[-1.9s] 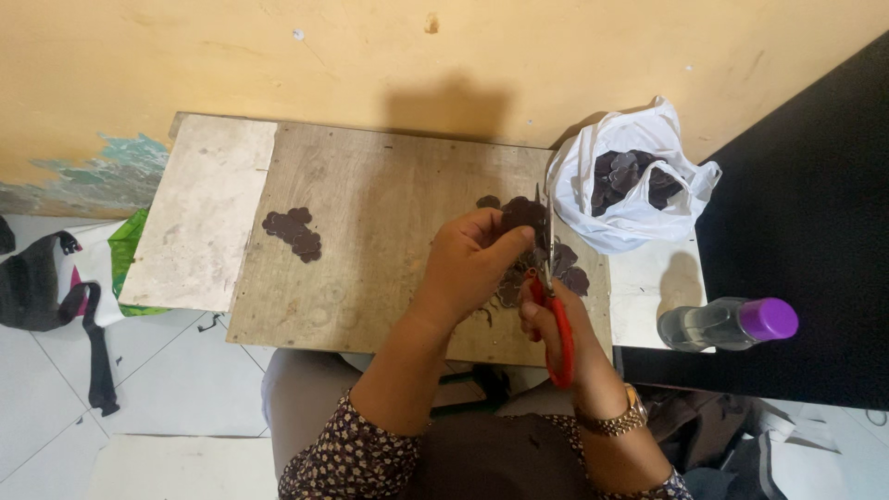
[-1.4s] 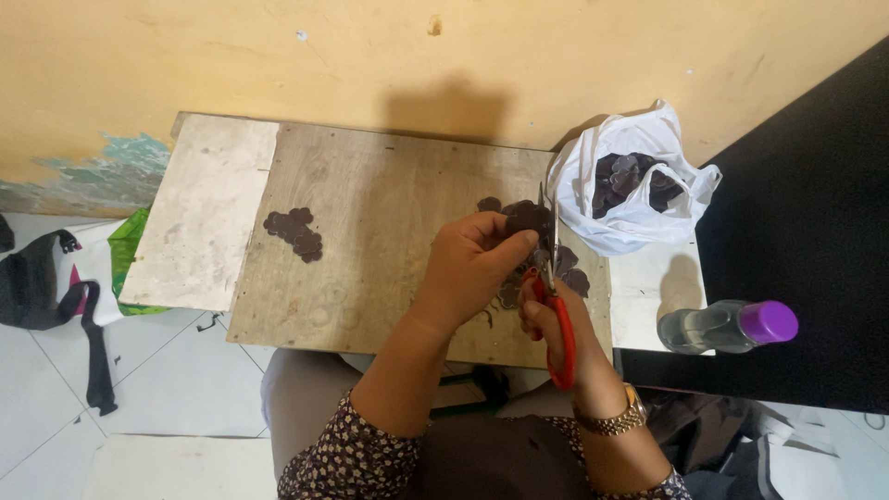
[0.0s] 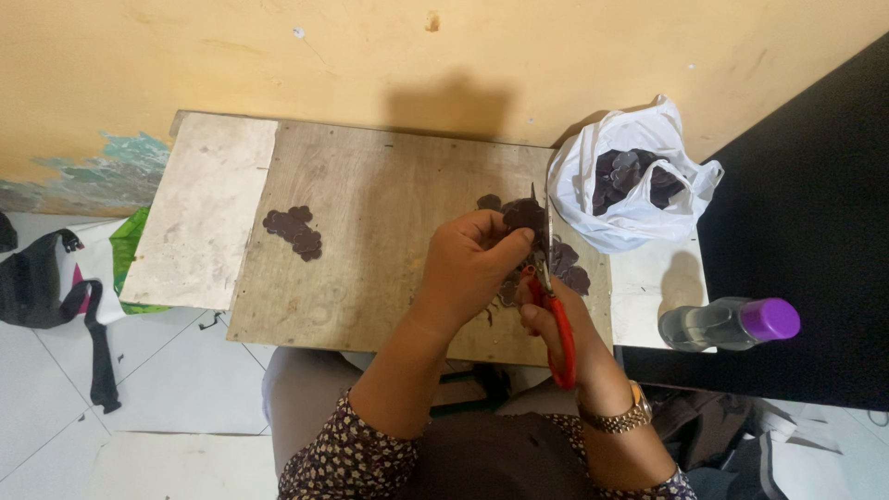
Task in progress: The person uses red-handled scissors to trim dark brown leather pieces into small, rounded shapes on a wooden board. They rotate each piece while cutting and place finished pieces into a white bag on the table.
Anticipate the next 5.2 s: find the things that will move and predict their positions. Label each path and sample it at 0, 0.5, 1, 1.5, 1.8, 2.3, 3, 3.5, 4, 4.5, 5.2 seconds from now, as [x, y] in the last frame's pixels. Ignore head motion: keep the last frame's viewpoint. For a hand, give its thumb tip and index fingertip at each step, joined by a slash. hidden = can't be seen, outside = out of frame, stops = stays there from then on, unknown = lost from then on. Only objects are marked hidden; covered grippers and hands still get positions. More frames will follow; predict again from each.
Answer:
red-handled scissors: [547, 286] [548, 286] [544, 293] [544, 293] [545, 294] [548, 294] [561, 298] [566, 292] [564, 289] [569, 296] [584, 293]
small dark brown leather piece: [525, 218] [523, 218] [516, 225] [517, 227] [517, 229] [524, 231] [542, 238] [553, 244] [557, 251] [562, 259] [581, 260]
left hand: [525, 234]/[520, 250] [525, 234]/[524, 245] [517, 246]/[516, 248] [516, 247]/[514, 252] [519, 244]/[522, 245] [521, 246]/[520, 244] [539, 250]/[539, 249] [551, 244]/[550, 243] [553, 255]/[544, 257] [554, 258]/[550, 254] [581, 265]/[572, 253]
right hand: [526, 313]/[522, 303] [525, 309]/[527, 306] [518, 317]/[524, 312] [520, 320]/[520, 310] [523, 321]/[521, 314] [528, 320]/[530, 317] [537, 324]/[528, 309] [542, 320]/[528, 302] [538, 316]/[530, 297] [543, 329]/[519, 307] [551, 327]/[532, 296]

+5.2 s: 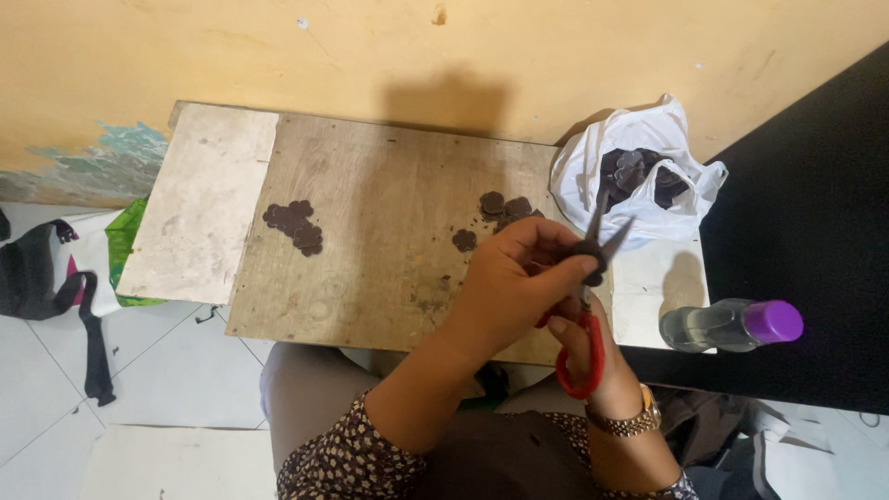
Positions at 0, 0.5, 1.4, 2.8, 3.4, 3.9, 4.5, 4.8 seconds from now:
red-handled scissors: [586, 293] [589, 297] [575, 285] [566, 295] [562, 295] stops
small dark brown leather piece: [586, 260] [593, 264] [578, 250] [554, 248] [542, 243] [534, 240] stops
left hand: [586, 265]/[578, 252] [592, 266]/[579, 256] [573, 250]/[573, 243] [551, 242]/[551, 239] [539, 242]/[536, 242] stops
right hand: [553, 327]/[534, 295] [554, 328]/[539, 285] [547, 314]/[547, 298] [543, 318]/[543, 311] [539, 313]/[546, 318] [537, 322]/[539, 315] [538, 315]/[543, 316] [534, 313]/[540, 318]

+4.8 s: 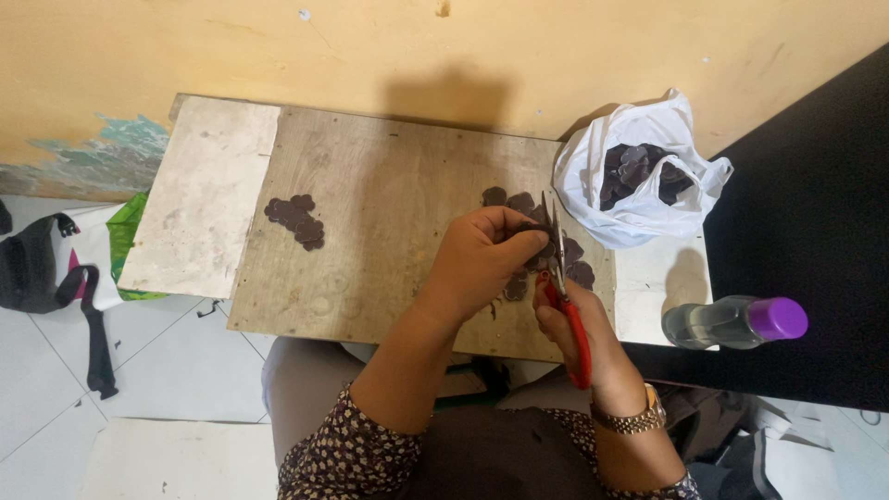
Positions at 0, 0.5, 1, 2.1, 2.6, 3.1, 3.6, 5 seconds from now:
small dark brown leather piece: [536, 235] [534, 234] [530, 232] [523, 224] [523, 219] [541, 223] [545, 225] [527, 227]
left hand: [539, 236]/[538, 237] [538, 235]/[538, 235] [536, 235]/[535, 234] [524, 235]/[526, 222] [524, 224]/[531, 224] [540, 234]/[538, 222] [546, 237]/[538, 218] [529, 241]/[513, 217]

